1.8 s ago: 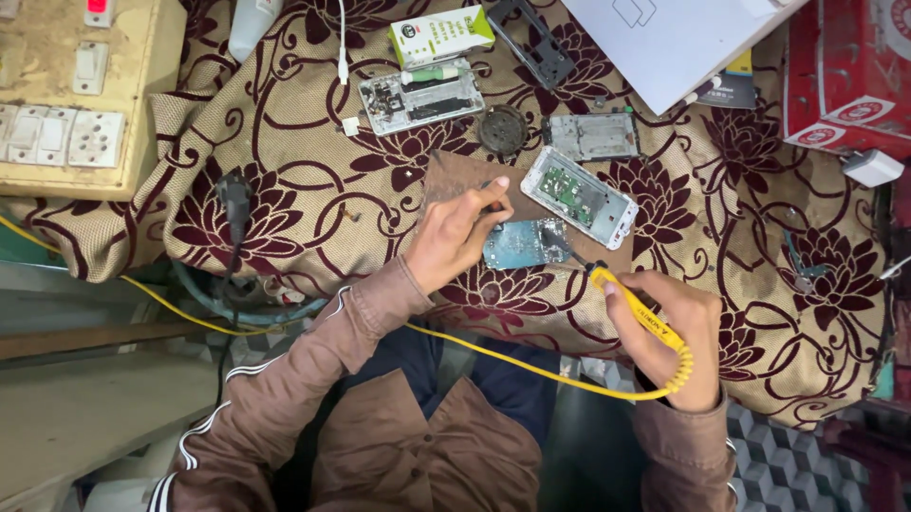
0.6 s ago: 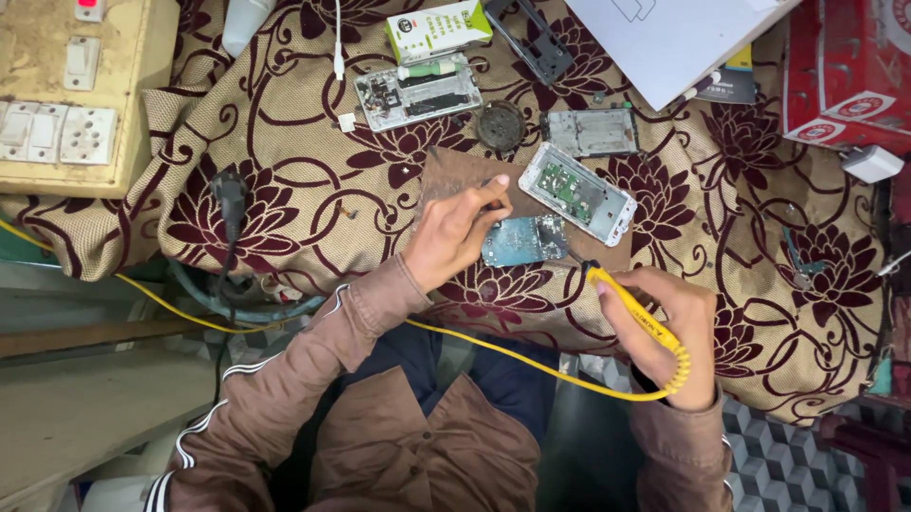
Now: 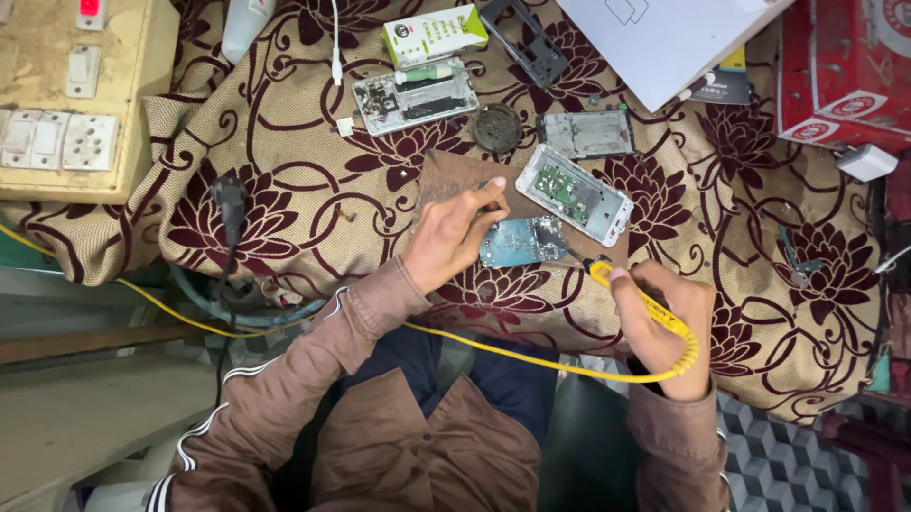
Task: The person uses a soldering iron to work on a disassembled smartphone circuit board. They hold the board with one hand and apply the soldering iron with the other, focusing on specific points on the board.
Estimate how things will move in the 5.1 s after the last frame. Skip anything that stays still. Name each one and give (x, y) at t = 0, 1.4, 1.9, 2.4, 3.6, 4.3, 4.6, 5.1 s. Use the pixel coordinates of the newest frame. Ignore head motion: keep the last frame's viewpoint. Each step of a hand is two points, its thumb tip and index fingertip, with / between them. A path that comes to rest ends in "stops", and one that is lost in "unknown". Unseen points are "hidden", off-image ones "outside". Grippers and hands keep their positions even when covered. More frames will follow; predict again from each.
yellow soldering iron: (631, 294) (636, 300) (633, 305) (618, 311) (623, 312) (641, 308) (637, 308) (626, 309)
right hand: (616, 271)/(623, 296) (618, 286)/(622, 282) (614, 295)/(616, 311) (601, 309)/(608, 318) (601, 306)/(605, 314) (628, 293)/(633, 300) (621, 295)/(625, 301) (604, 304)/(610, 309)

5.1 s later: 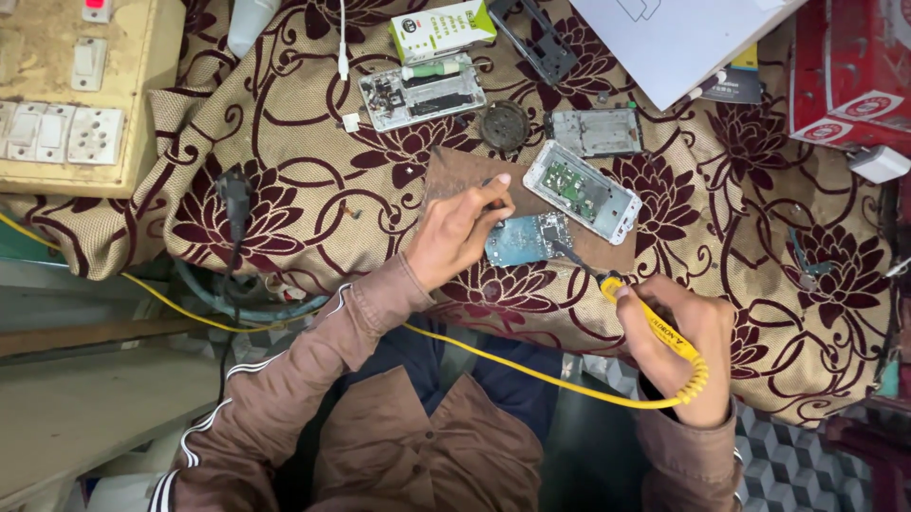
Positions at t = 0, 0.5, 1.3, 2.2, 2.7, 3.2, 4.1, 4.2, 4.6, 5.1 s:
yellow soldering iron: (638, 311) (629, 315) (663, 301) (661, 297) (636, 312) (623, 312) (598, 317) (597, 321) (584, 322) (587, 328)
right hand: (616, 305)/(621, 311) (608, 313)/(617, 310) (650, 285)/(652, 304) (646, 280)/(647, 299) (613, 302)/(621, 300) (602, 306)/(613, 305) (586, 298)/(596, 310) (582, 305)/(592, 315) (565, 311)/(577, 309) (571, 315)/(583, 316)

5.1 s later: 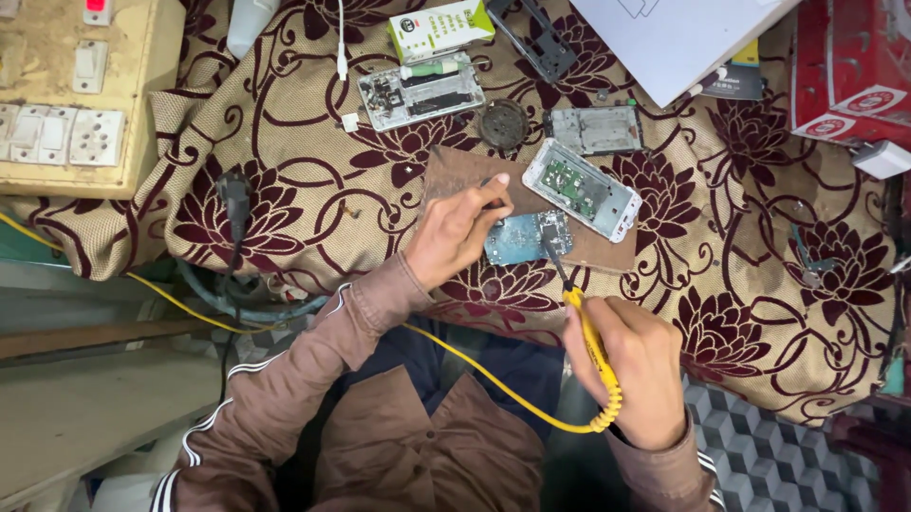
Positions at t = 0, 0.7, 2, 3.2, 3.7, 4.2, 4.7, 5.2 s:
yellow soldering iron: (587, 326) (586, 330) (583, 324) (623, 306) (635, 294) (624, 299) (650, 291) (643, 293)
right hand: (570, 313)/(582, 313) (569, 319)/(582, 319) (567, 311)/(581, 316) (596, 291)/(605, 287) (619, 271)/(634, 304) (600, 297)/(607, 311) (640, 278)/(635, 295) (622, 284)/(625, 274)

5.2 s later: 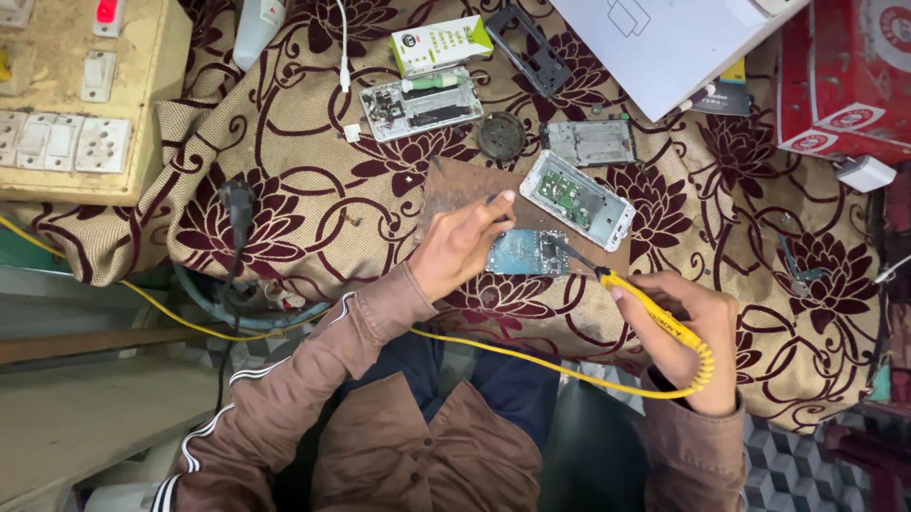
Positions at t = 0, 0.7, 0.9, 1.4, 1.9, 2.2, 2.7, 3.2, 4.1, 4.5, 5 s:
right hand: (620, 293)/(624, 283) (628, 291)/(641, 277) (633, 287)/(646, 278) (634, 287)/(642, 278) (630, 296)/(633, 284) (632, 295)/(635, 284) (624, 293)/(631, 286) (628, 287)/(636, 300) (616, 291)/(632, 330) (606, 300)/(616, 307) (631, 288)/(640, 295)

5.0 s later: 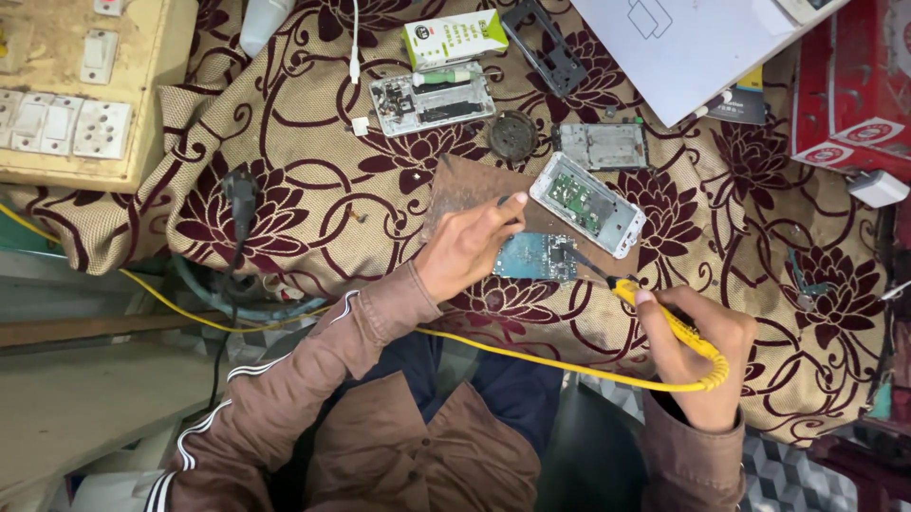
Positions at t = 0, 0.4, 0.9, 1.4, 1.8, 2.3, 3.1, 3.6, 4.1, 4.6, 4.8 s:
yellow soldering iron: (653, 309) (653, 312) (643, 315) (644, 315) (654, 313) (661, 305) (646, 315) (639, 314) stops
right hand: (644, 294)/(653, 301) (644, 296)/(650, 305) (626, 309)/(632, 324) (631, 301)/(638, 309) (639, 301)/(641, 306) (651, 290)/(648, 311) (632, 298)/(640, 309) (621, 298)/(634, 332) (616, 312)/(620, 320) (623, 306)/(627, 316) (614, 310)/(618, 316)

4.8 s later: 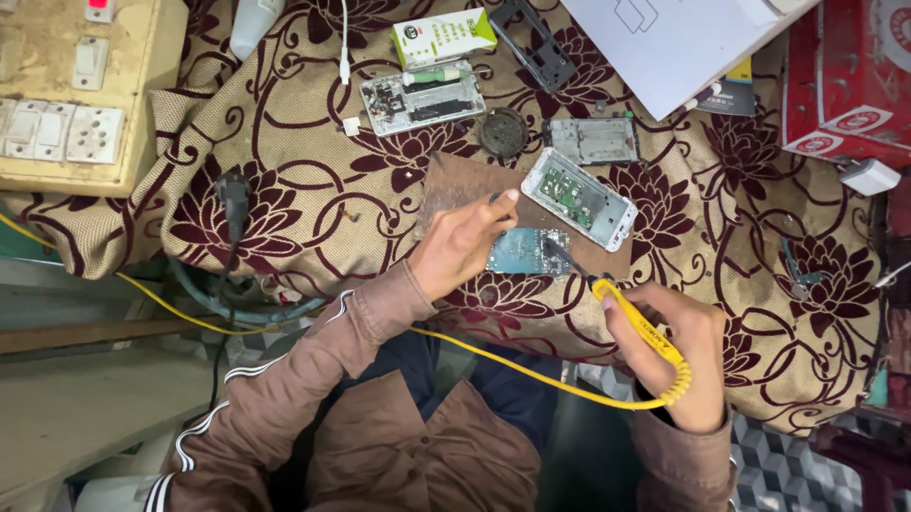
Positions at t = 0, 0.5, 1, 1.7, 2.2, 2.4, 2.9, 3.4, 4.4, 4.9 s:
yellow soldering iron: (628, 313) (631, 311) (623, 314) (629, 310) (641, 304) (636, 309) (620, 317) (626, 312) (632, 295) (634, 295)
left hand: (493, 226)/(515, 186) (498, 226)/(518, 188) (500, 226)/(519, 186) (502, 225)/(516, 186) (500, 221)/(515, 183) (498, 222)/(516, 183) (501, 223)/(515, 185) (500, 227)/(515, 188) (524, 208)/(529, 173) (540, 203)/(548, 165)
right hand: (607, 307)/(612, 313) (613, 292)/(628, 321) (601, 306)/(608, 314) (609, 295)/(626, 327) (622, 289)/(628, 290) (620, 300)/(626, 291) (599, 318)/(602, 299) (613, 302)/(617, 317) (620, 274)/(625, 278) (624, 277)/(625, 277)

